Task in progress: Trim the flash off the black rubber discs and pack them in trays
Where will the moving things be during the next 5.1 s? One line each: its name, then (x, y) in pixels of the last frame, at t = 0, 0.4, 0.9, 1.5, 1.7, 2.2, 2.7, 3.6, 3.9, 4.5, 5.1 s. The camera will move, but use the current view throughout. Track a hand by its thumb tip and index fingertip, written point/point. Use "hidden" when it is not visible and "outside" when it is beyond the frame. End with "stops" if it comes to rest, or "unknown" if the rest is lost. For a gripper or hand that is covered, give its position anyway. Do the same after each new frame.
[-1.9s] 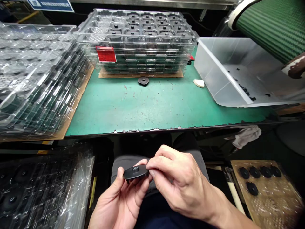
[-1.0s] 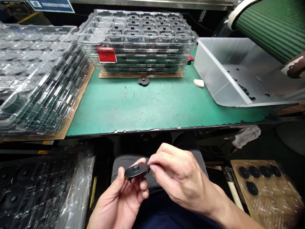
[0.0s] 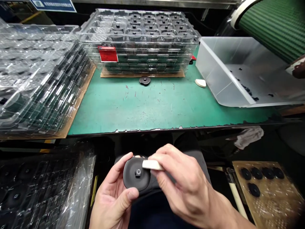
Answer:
black rubber disc: (137, 174) (137, 174) (137, 184) (135, 177) (136, 189) (123, 176) (122, 170) (118, 178) (119, 195) (107, 166) (117, 167)
white wedge sponge: (152, 165) (152, 181) (155, 179) (151, 173) (145, 172) (135, 173) (133, 169) (124, 179) (109, 190) (120, 169) (134, 157)
left hand: (136, 182)/(128, 156) (135, 180)/(131, 156) (124, 171)/(137, 163) (122, 169)/(133, 159) (126, 173)/(137, 168) (110, 170)/(124, 157) (110, 166)/(120, 156) (106, 167)/(121, 157) (118, 167)/(132, 183) (108, 177)/(103, 151) (111, 175)/(112, 151)
right hand: (158, 172)/(148, 172) (157, 179)/(161, 189) (156, 181)/(166, 191) (153, 180)/(155, 191) (148, 183)/(142, 188) (138, 178)/(134, 182) (133, 177)/(135, 183) (126, 177)/(128, 182) (114, 192)/(115, 187) (120, 172)/(115, 173) (133, 168)/(130, 170)

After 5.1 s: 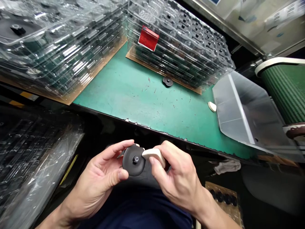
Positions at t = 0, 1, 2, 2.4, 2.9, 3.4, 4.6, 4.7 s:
black rubber disc: (135, 160) (130, 163) (135, 154) (129, 156) (141, 165) (148, 171) (169, 178) (168, 179)
white wedge sponge: (154, 156) (147, 159) (142, 163) (146, 156) (152, 186) (160, 195) (182, 210) hidden
left hand: (130, 168)/(130, 142) (122, 155)/(131, 145) (133, 163)/(131, 139) (128, 168)/(123, 138) (134, 165)/(136, 144) (160, 172)/(154, 153) (163, 166)/(164, 160) (156, 175)/(165, 167)
right hand: (153, 168)/(148, 168) (149, 164)/(150, 172) (142, 161)/(143, 172) (149, 157)/(148, 160) (148, 162)/(145, 180) (163, 171)/(158, 192) (178, 188)/(177, 205) (177, 193)/(172, 185)

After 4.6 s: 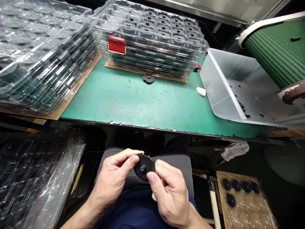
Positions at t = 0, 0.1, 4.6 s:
left hand: (139, 157)/(142, 152) (133, 167)/(138, 158) outside
right hand: (150, 175)/(152, 191) (150, 180)/(145, 173) unknown

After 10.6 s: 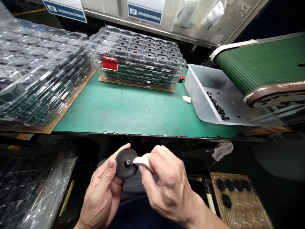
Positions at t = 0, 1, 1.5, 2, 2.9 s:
black rubber disc: (127, 163) (125, 164) (125, 160) (125, 157) (125, 182)
white wedge sponge: (144, 163) (142, 160) (137, 161) (135, 168) (127, 171)
left hand: (114, 155)/(124, 145) (116, 152)/(129, 149) (116, 156)/(121, 143) (122, 160)/(122, 142) (122, 161)/(130, 173)
right hand: (147, 166)/(148, 176) (144, 162)/(143, 169) (140, 164)/(141, 173) (136, 162)/(145, 174) (133, 173)/(131, 173)

